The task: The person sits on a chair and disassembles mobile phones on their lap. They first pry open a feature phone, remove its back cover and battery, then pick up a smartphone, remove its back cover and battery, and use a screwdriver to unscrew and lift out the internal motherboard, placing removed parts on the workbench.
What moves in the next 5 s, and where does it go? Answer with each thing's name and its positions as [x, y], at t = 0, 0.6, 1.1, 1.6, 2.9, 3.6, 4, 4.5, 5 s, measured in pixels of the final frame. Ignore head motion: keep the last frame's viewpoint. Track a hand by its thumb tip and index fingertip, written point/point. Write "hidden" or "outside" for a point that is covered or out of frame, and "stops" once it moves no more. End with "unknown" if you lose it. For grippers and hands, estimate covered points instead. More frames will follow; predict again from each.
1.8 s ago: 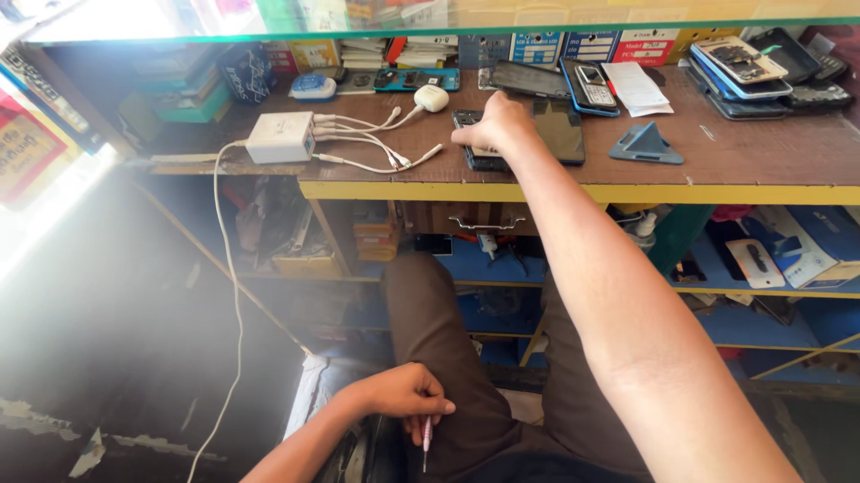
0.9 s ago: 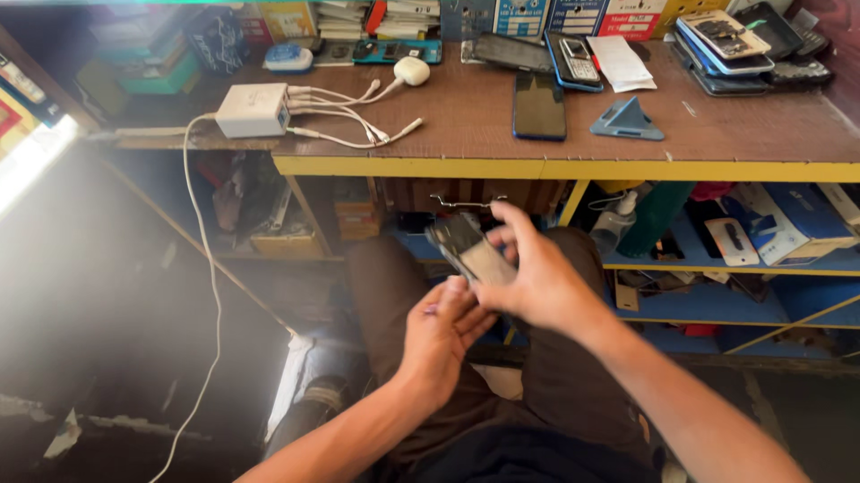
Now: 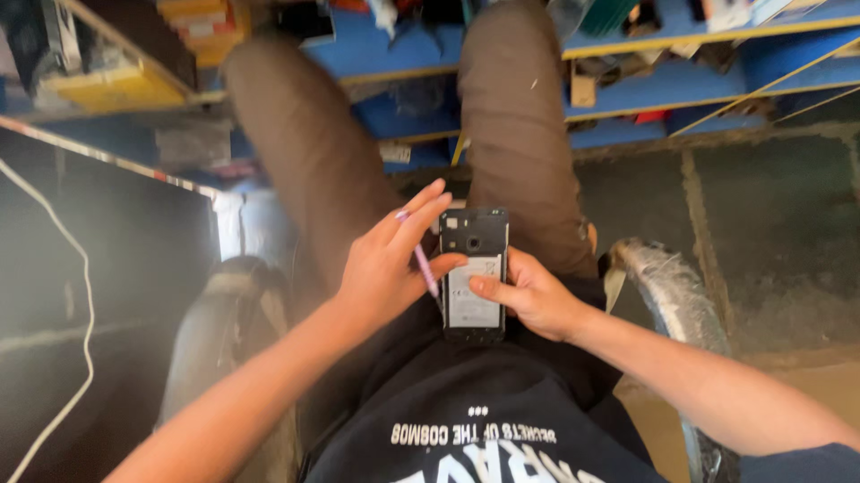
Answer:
black smartphone with exposed battery: [474, 275] [485, 286] [487, 285] [488, 274] [481, 288] [478, 316] [470, 292] [480, 247] [480, 253]
small purple screwdriver: [422, 262] [440, 264] [423, 239] [420, 237] hidden hidden hidden [441, 171] hidden
black plastic motherboard cover: [474, 231] [487, 244] [490, 244] [492, 229] [486, 244] [485, 264] [480, 237] [486, 193] [483, 197]
left hand: [460, 262]/[444, 203] [472, 280]/[455, 212] [430, 240]/[415, 191] [433, 238]/[403, 194] [450, 256]/[459, 226] [453, 277]/[468, 253] [446, 243]/[448, 220] [462, 178]/[430, 127] [447, 179]/[433, 148]
right hand: [475, 281]/[457, 264] [496, 271]/[478, 252] [513, 245]/[484, 246] [498, 250]/[481, 242] [486, 272]/[475, 258] [484, 298]/[469, 285] [473, 270]/[462, 251] [486, 223]/[470, 204] [486, 226]/[469, 211]

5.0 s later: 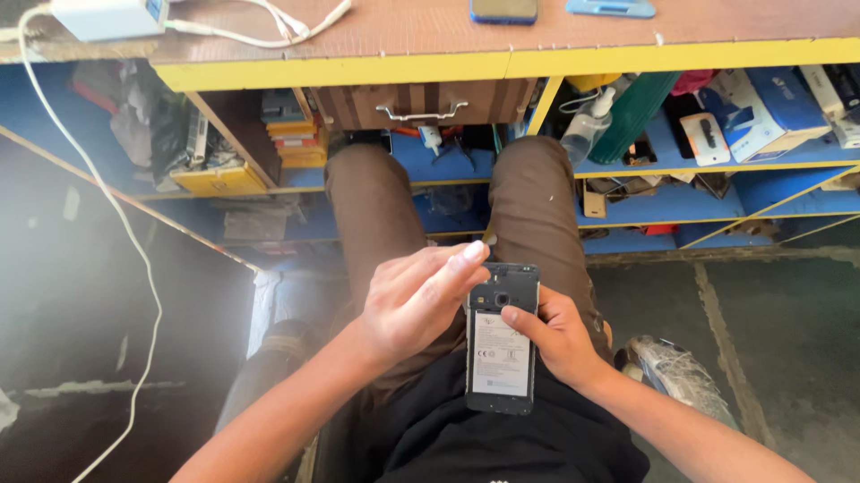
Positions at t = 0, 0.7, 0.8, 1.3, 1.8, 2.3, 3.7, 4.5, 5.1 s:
small purple screwdriver: hidden hidden hidden [471, 291] hidden hidden [444, 260] stops
black plastic motherboard cover: [507, 287] [501, 289] [502, 288] [512, 290] [520, 282] [518, 266] [496, 291] stops
left hand: [482, 267]/[476, 241] [476, 268]/[478, 248] [476, 267]/[477, 247] [490, 303]/[499, 287] [489, 284]/[522, 260] [483, 294]/[532, 274] [482, 277]/[479, 248] [470, 278]/[484, 249] [468, 267]/[443, 234]
right hand: [509, 313]/[493, 299] [504, 315]/[488, 302] [504, 315]/[489, 302] [504, 320]/[490, 306] [522, 298]/[507, 288] [523, 294]/[506, 284] [504, 310]/[484, 299] stops

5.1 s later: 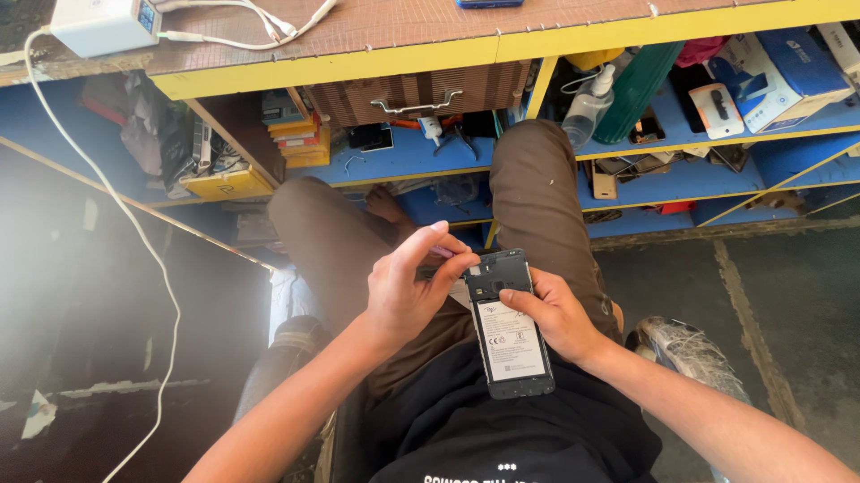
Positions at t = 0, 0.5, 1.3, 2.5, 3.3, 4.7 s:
black smartphone with exposed battery: [509, 323] [510, 316] [513, 313] [549, 275] [530, 288] [491, 331]
small purple screwdriver: [445, 252] [456, 223] [472, 226] [479, 240] outside [460, 281]
black plastic motherboard cover: [499, 274] [504, 267] [516, 267] [534, 230] [520, 241] [484, 290]
left hand: [470, 256]/[441, 224] [475, 254]/[472, 241] [484, 264]/[475, 256] [491, 272]/[486, 260] [383, 3]/[378, 6] [471, 290]/[471, 255]
right hand: [506, 294]/[491, 288] [508, 285]/[493, 281] [513, 292]/[507, 288] [548, 240]/[519, 252] [531, 254]/[507, 270] [483, 303]/[473, 306]

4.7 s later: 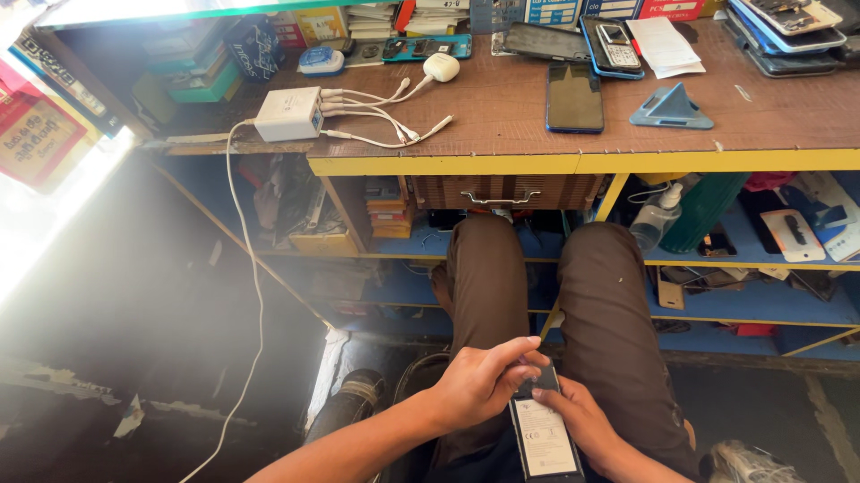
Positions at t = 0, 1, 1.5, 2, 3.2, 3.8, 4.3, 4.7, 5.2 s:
black smartphone with exposed battery: [543, 425] [530, 435] [527, 437] [527, 435] [592, 417] [585, 406] [581, 406] [575, 423] [568, 413]
small purple screwdriver: [521, 361] hidden hidden hidden [610, 337] [614, 359] [611, 353] [624, 384] [603, 360]
black plastic motherboard cover: [539, 380] [533, 393] [529, 396] [524, 369] hidden [580, 326] [580, 328] [571, 334] [563, 333]
left hand: [531, 372]/[536, 336] [531, 385]/[537, 360] [524, 386]/[542, 366] [527, 400]/[555, 381] [631, 376]/[648, 338] [596, 382]/[651, 365] [591, 375]/[643, 354] [595, 398]/[657, 390] [587, 378]/[627, 361]
right hand: [537, 394]/[525, 395] [523, 408]/[516, 397] [516, 416]/[514, 408] [519, 416]/[515, 409] [601, 376]/[588, 373] [591, 375]/[584, 353] [583, 381]/[575, 367] [585, 381]/[579, 367] [569, 381]/[563, 366]

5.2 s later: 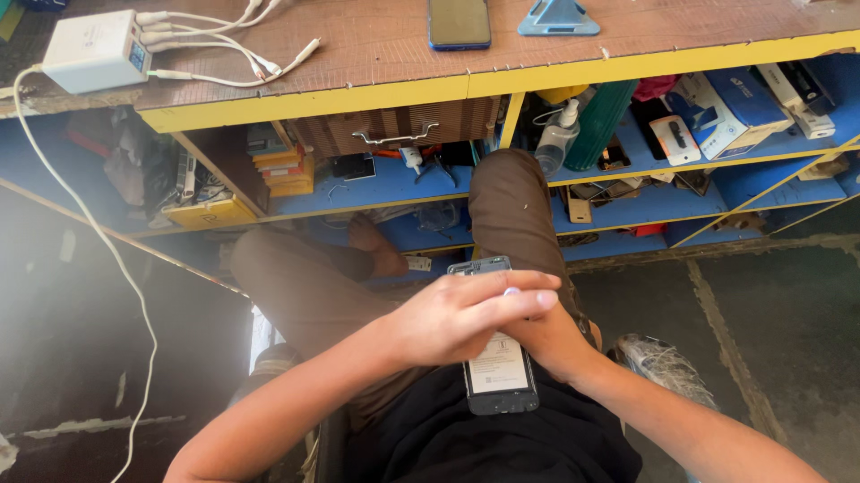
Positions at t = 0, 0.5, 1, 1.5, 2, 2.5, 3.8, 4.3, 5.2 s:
black smartphone with exposed battery: [493, 341] [495, 339] [494, 341] [493, 339] [492, 336] [495, 322] [479, 336] stops
small purple screwdriver: [512, 293] [525, 294] hidden hidden hidden [450, 222] [474, 252] [473, 256] [477, 270]
black plastic motherboard cover: [481, 267] [481, 266] [485, 272] [490, 278] [496, 285] [490, 271] [482, 285] stops
left hand: [500, 311]/[532, 291] [493, 320]/[552, 296] [508, 286]/[513, 247] [510, 285]/[513, 244] [495, 264]/[508, 227] [460, 255]/[459, 242] [477, 309]/[473, 264] [473, 305]/[476, 260] [478, 314]/[463, 290]
right hand: [490, 312]/[485, 299] [490, 307]/[484, 301] [491, 303]/[478, 305] [491, 304]/[478, 305] [484, 311]/[474, 299] [487, 307]/[481, 291] [479, 327]/[470, 306] [474, 329]/[468, 312] [481, 320]/[469, 305]

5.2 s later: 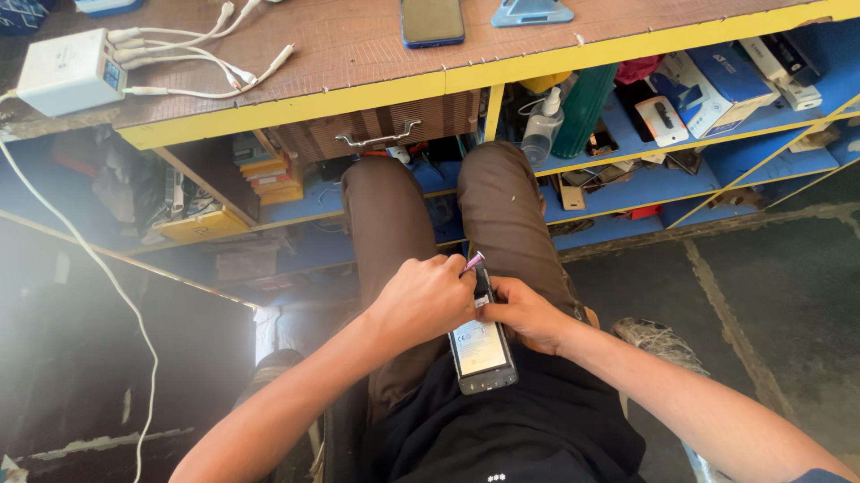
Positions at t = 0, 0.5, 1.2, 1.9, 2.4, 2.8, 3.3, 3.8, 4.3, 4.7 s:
black smartphone with exposed battery: [476, 329] [475, 319] [475, 309] [488, 302] [502, 298] [506, 300] [478, 279] [455, 254] [415, 240] [385, 225]
small purple screwdriver: [470, 264] [437, 219] [443, 232] [405, 187] [294, 23] [325, 52] [373, 168] [411, 261] hidden hidden
black plastic motherboard cover: [477, 280] [462, 275] [471, 263] [446, 198] [347, 15] [343, 33] stops
left hand: [474, 308]/[458, 285] [444, 249]/[450, 236] [461, 289]/[454, 246] [428, 207]/[424, 201] [326, 12]/[313, 26] [355, 74]/[355, 76] [473, 304]/[474, 317] [428, 292]/[414, 285] [412, 262]/[412, 270] [387, 241]/[399, 249]
right hand: [478, 314]/[466, 299] [477, 306]/[459, 289] [481, 298]/[465, 278] [483, 280]/[469, 269] [493, 265]/[478, 267] [499, 268]/[482, 269] [485, 258]/[477, 244] [498, 212]/[461, 198] [493, 209]/[461, 191] [490, 117]/[458, 135]

